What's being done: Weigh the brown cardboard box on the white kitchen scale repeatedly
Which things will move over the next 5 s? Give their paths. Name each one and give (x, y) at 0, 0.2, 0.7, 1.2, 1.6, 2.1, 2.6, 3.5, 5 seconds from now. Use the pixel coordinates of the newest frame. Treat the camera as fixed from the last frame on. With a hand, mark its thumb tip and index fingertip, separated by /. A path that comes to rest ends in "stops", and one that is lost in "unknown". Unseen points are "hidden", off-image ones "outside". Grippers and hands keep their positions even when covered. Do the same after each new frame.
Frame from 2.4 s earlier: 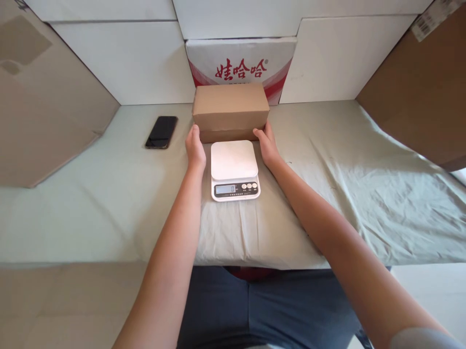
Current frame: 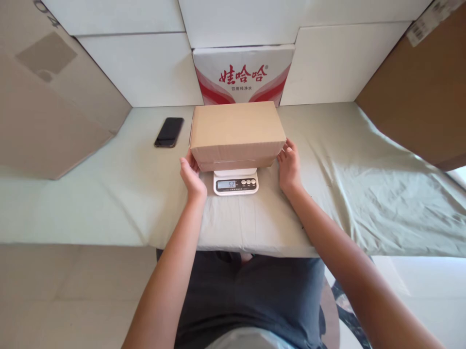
brown cardboard box: (237, 137) (237, 137) (237, 137) (237, 137) (237, 137) (237, 137) (237, 137) (236, 135) (234, 114)
right hand: (286, 147)/(283, 138) (287, 147)/(284, 139) (284, 147)/(278, 140) (283, 148)/(278, 140) (282, 148)/(277, 141) (284, 148)/(278, 140) (279, 149)/(273, 142) (282, 151)/(267, 141) (267, 118)/(263, 117)

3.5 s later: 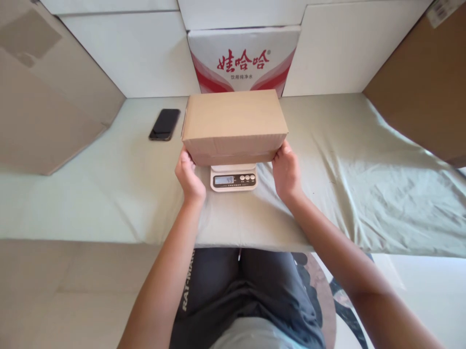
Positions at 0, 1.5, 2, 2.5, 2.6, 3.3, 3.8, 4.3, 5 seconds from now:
brown cardboard box: (234, 128) (233, 106) (234, 105) (230, 89) (232, 85) (239, 129) stops
right hand: (284, 145)/(268, 134) (268, 110)/(264, 109) (268, 111)/(266, 109) (265, 110)/(263, 92) (273, 117)/(271, 93) (274, 161)/(275, 136) (279, 157)/(277, 135) (299, 145)/(291, 135) (298, 143)/(285, 140)

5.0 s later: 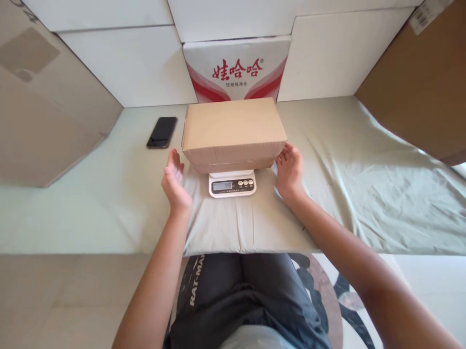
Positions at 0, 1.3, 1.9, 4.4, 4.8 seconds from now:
brown cardboard box: (233, 136) (233, 136) (234, 136) (231, 114) (230, 109)
left hand: (164, 169)/(173, 149) (174, 169)/(190, 149) (176, 168)/(193, 151) (193, 123)/(199, 126) (196, 122)/(203, 124)
right hand: (294, 147)/(281, 144) (291, 147)/(278, 143) (286, 150)/(271, 140) (254, 129)/(255, 118) (251, 128)/(251, 112)

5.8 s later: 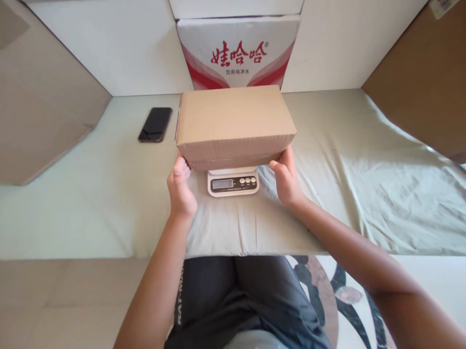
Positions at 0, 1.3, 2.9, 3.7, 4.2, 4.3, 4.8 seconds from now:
brown cardboard box: (234, 129) (235, 129) (228, 93) (230, 102) (230, 97) (230, 96) (241, 117)
left hand: (173, 167)/(190, 144) (153, 156)/(166, 131) (171, 105)/(192, 100) (184, 115)/(195, 112) unknown
right hand: (268, 163)/(269, 136) (290, 148)/(282, 129) (257, 107)/(260, 93) (255, 117)/(256, 107) unknown

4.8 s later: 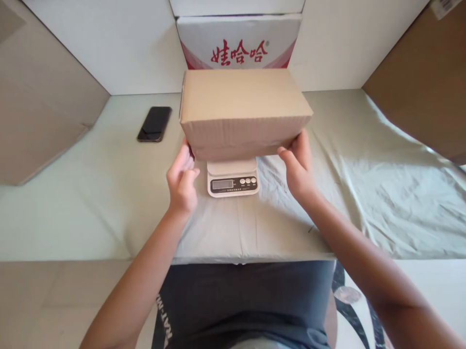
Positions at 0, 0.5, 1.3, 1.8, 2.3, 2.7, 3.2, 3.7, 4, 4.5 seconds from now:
brown cardboard box: (242, 115) (240, 126) (238, 127) (238, 127) (238, 127) (238, 127) (239, 127) (243, 122) (236, 79) (229, 98)
left hand: (200, 162)/(197, 134) (194, 171)/(193, 148) (144, 163)/(164, 140) (146, 156)/(167, 136) (144, 158)/(173, 138) (157, 156)/(181, 138) (167, 158)/(188, 139) (166, 151)/(195, 137) (164, 99)/(193, 94) (174, 109)/(197, 108)
right hand: (280, 144)/(282, 123) (273, 166)/(278, 138) (305, 145)/(294, 135) (304, 144)/(286, 140) (303, 143)/(284, 141) (299, 151)/(283, 134) (298, 153)/(278, 133) (296, 151)/(282, 128) (285, 101)/(275, 83) (265, 108)/(261, 102)

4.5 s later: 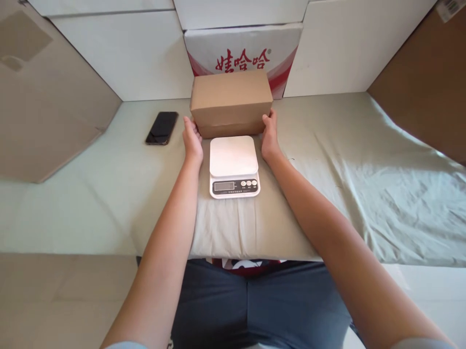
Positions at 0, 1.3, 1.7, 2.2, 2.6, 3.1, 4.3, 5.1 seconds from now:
brown cardboard box: (232, 104) (229, 105) (226, 105) (236, 131) stops
left hand: (179, 115)/(200, 113) (185, 113)/(201, 116) (138, 143)/(186, 130) (155, 169)/(196, 154) (166, 168)/(194, 154) (165, 168)/(191, 152) (147, 166)/(175, 144) (155, 164)/(183, 147)
right hand: (265, 113)/(263, 107) (259, 116)/(253, 114) (270, 143)/(268, 116) (278, 171)/(276, 140) (277, 172)/(276, 142) (280, 171)/(282, 140) (297, 149)/(287, 142) (293, 150)/(280, 143)

